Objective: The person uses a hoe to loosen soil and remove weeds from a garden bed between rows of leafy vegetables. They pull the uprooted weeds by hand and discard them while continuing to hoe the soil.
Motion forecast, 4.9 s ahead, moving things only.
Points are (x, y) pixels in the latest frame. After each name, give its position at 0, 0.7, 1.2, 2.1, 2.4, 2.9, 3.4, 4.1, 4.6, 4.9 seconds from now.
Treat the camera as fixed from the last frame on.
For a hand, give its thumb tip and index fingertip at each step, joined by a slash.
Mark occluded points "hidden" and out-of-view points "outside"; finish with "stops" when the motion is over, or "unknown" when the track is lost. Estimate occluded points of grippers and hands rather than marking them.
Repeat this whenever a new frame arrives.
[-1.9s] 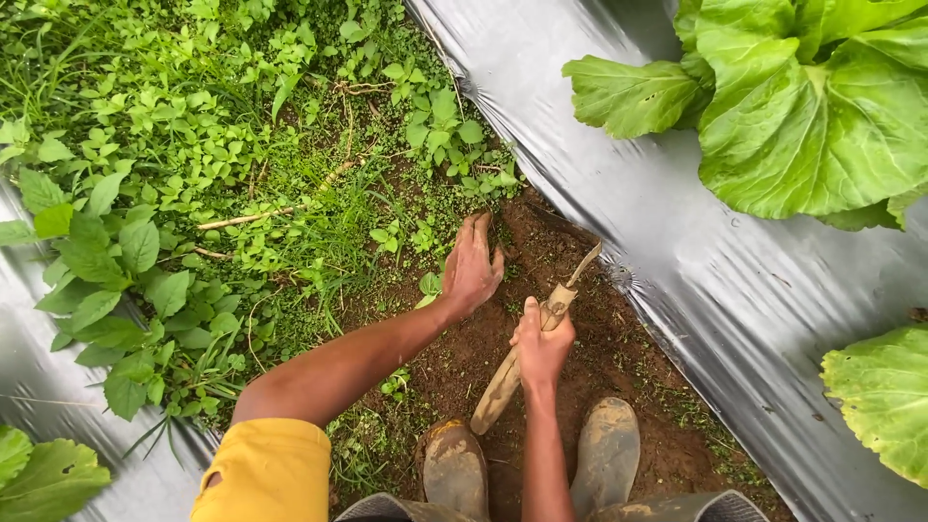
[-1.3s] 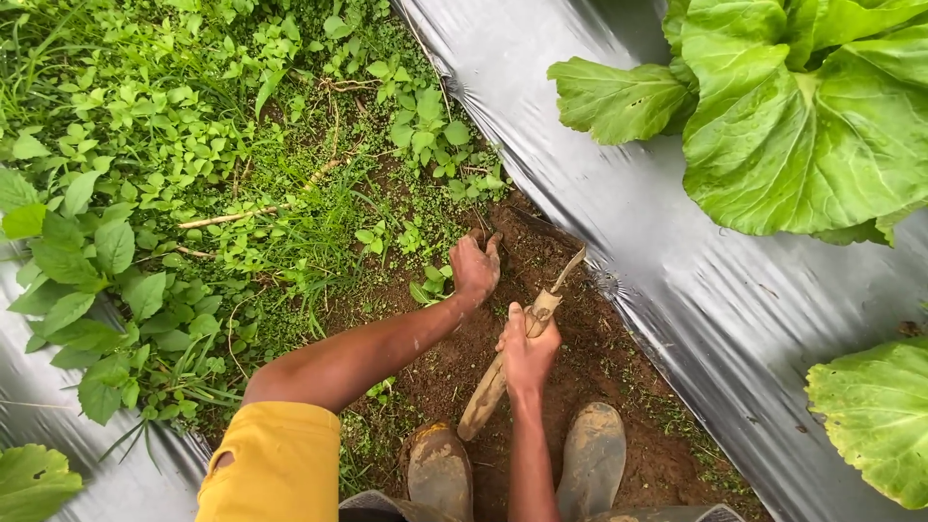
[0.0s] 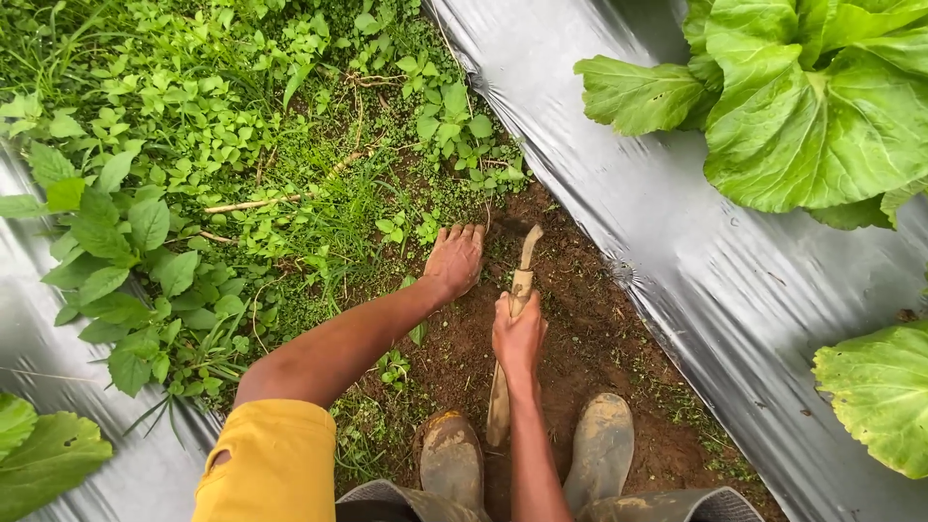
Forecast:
hand hoe with wooden handle: (518, 312) (507, 331) (490, 327) (476, 330) (465, 340) (490, 363) (470, 362) (466, 327) (478, 298) (464, 322)
left hand: (478, 262)/(479, 229) (451, 256)/(460, 254) (457, 258)/(458, 258) (429, 257)/(435, 234) (443, 279)/(478, 246) (523, 296)/(516, 257) (433, 307)/(441, 295) (432, 267)/(454, 249) (412, 256)/(417, 257) (411, 263)/(412, 269)
right hand: (504, 302)/(509, 305) (499, 314)/(495, 325) (487, 305)/(476, 319) (471, 309)/(465, 322) (457, 322)/(452, 333) (496, 345)/(484, 359) (465, 342)/(452, 362) (463, 301)/(458, 315) (478, 269)/(474, 288) (455, 303)/(451, 324)

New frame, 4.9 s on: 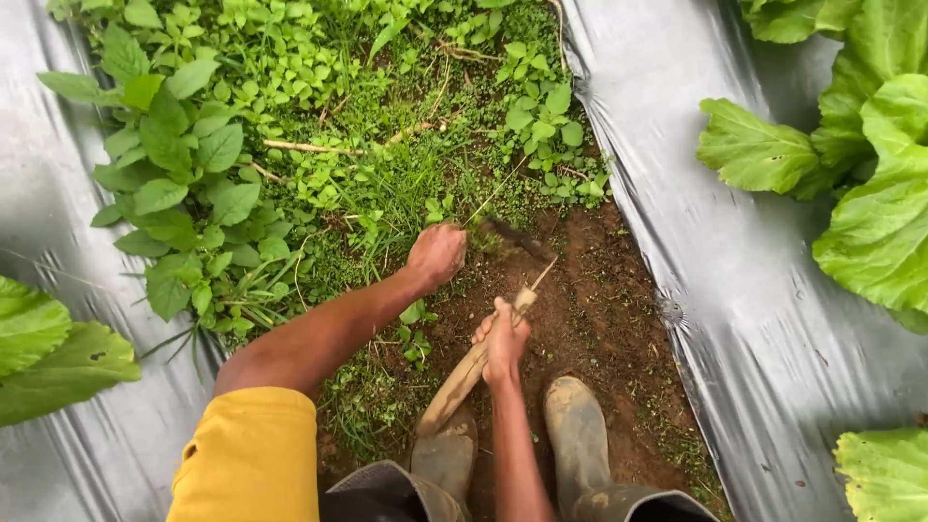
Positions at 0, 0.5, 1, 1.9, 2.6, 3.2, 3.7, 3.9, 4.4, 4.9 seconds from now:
hand hoe with wooden handle: (505, 322) (516, 322) (524, 322) (522, 328) (543, 326) (520, 313) (510, 343) (521, 337) (467, 386) (449, 378)
left hand: (456, 248)/(453, 254) (460, 272)/(460, 278) (454, 332)/(446, 336) (451, 299)/(411, 249) (409, 357)/(409, 351) (452, 319)/(454, 297) (420, 353)/(410, 357) (410, 355)/(392, 353) (405, 338)/(412, 282) (398, 302)/(393, 294)
right hand: (500, 301)/(491, 320) (510, 300)/(500, 319) (519, 293)/(512, 318) (502, 332)/(507, 343) (533, 301)/(534, 319) (510, 287)/(510, 307) (497, 330)/(501, 346) (510, 315)/(509, 332) (456, 364)/(455, 378) (427, 367)/(437, 381)

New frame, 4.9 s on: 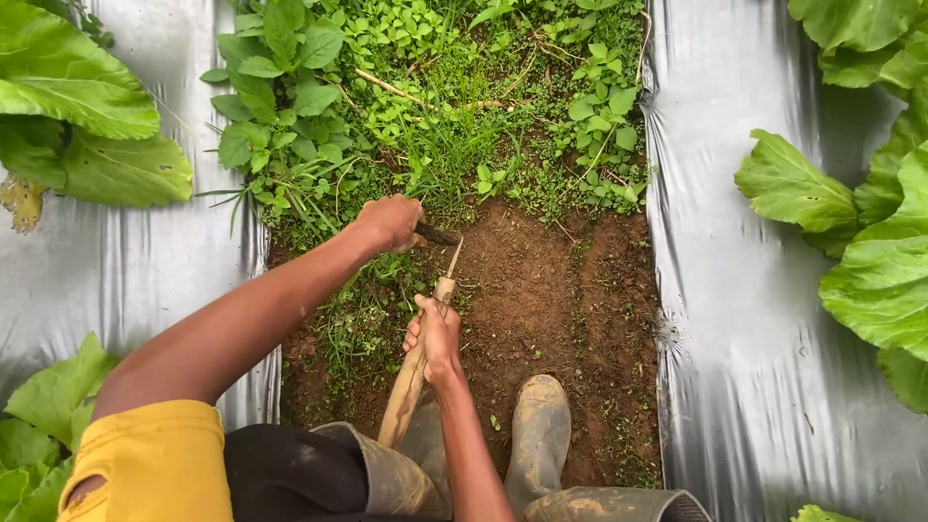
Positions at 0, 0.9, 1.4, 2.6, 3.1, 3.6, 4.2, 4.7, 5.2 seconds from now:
hand hoe with wooden handle: (434, 313) (485, 313) (460, 317) (486, 304) (461, 275) (453, 284) (486, 275) (500, 273) (517, 264)
left hand: (414, 243)/(412, 235) (393, 321)/(416, 305) (407, 286)/(425, 273) (392, 284)/(398, 278) (402, 250)/(407, 251) (423, 228)/(435, 204) (424, 252)/(430, 256) (438, 261)/(439, 266) (438, 259)/(436, 268)
right hand: (417, 296)/(421, 312) (493, 285)/(477, 297) (461, 294)/(453, 307) (493, 278)/(485, 290) (458, 249)/(455, 262) (452, 267)/(444, 278) (481, 250)/(482, 268) (493, 253)/(490, 269) (512, 238)/(504, 255)

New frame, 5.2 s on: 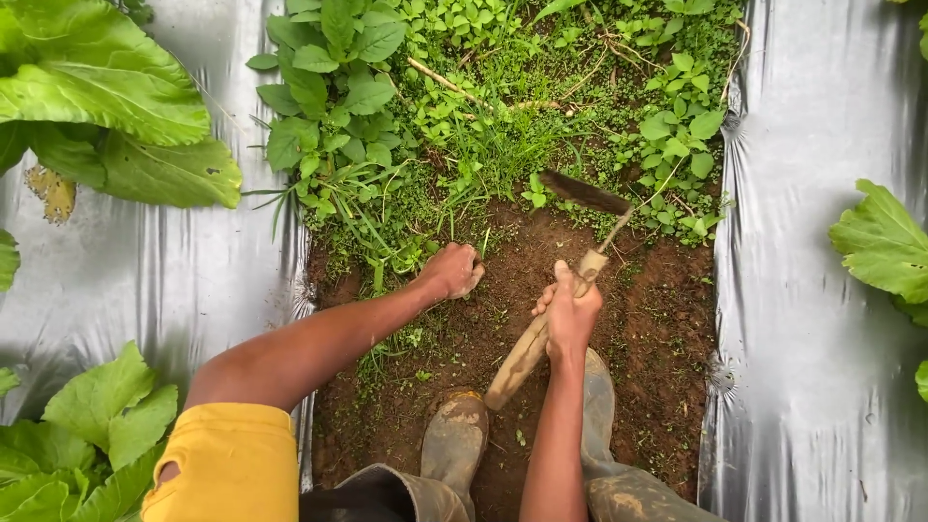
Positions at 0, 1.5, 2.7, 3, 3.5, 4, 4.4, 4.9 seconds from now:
hand hoe with wooden handle: (566, 294) (533, 295) (554, 298) (522, 313) (471, 342) (507, 329) (512, 324) (531, 317)
left hand: (476, 271)/(472, 279) (471, 271)/(466, 277) (467, 298)/(456, 302) (451, 309)/(437, 310) (473, 264)/(489, 227) (440, 236)/(443, 238) (454, 281)/(467, 273) (461, 275)/(469, 264)
right hand: (563, 266)/(553, 284) (521, 282)/(516, 293) (545, 273)/(543, 290) (511, 290)/(515, 304) (458, 326)/(460, 337) (495, 306)/(492, 318) (507, 301)/(502, 312) (524, 292)/(520, 306)

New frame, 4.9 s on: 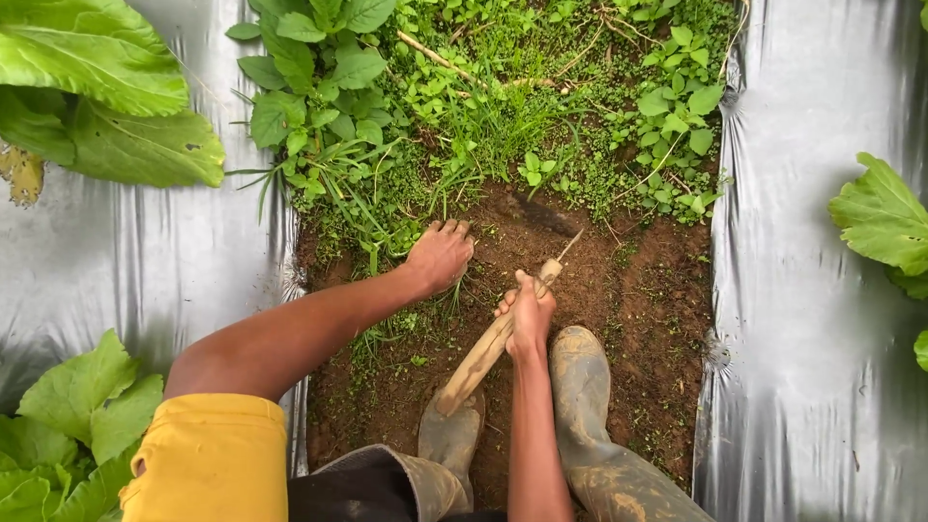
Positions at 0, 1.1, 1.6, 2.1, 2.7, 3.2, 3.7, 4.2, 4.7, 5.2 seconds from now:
hand hoe with wooden handle: (528, 297) (501, 314) (512, 315) (535, 307) (504, 310) (506, 283) (482, 281) stops
left hand: (456, 257)/(463, 246) (457, 239)/(458, 222) (468, 239)/(482, 232) (478, 223)/(482, 230) (473, 239)/(485, 243) (420, 262)/(432, 262) (419, 272)/(428, 271) (409, 248)/(425, 244) (432, 223)/(456, 211) (413, 203)/(414, 198)
right hand: (520, 272)/(517, 287) (499, 288)/(490, 298) (510, 291)/(503, 304) (533, 280)/(532, 297) (502, 285)/(499, 296) (502, 257)/(501, 271) (480, 253)/(481, 267) (475, 250)/(473, 263) (489, 249)/(486, 263) (476, 245)/(471, 261)

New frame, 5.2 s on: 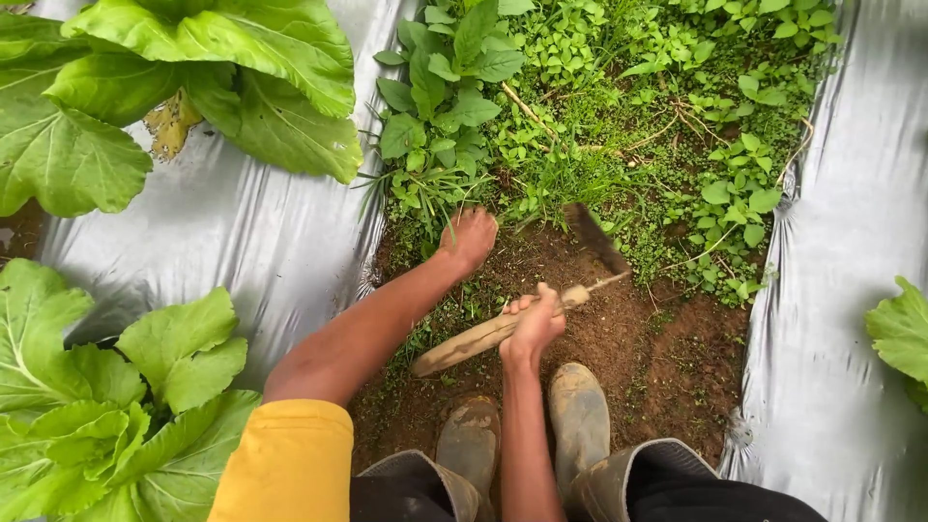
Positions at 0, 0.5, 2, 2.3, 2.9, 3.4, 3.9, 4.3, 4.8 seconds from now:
hand hoe with wooden handle: (539, 312) (551, 298) (567, 306) (585, 295) (581, 291) (593, 294) (563, 288) (533, 289) (532, 292)
left hand: (485, 233)/(485, 229) (479, 247)/(472, 252) (520, 225)/(531, 208) (521, 237)/(535, 221) (524, 256)/(521, 259) (524, 229)/(527, 218) (485, 234)/(486, 239) (484, 232)/(487, 242) (482, 230)/(487, 246)
right hand: (544, 283)/(537, 296) (551, 270)/(550, 285) (564, 284)/(564, 291) (585, 272)/(582, 277) (579, 271)/(576, 275) (594, 270)/(588, 279) (559, 262)/(557, 271) (529, 269)/(530, 278) (528, 268)/(524, 276)

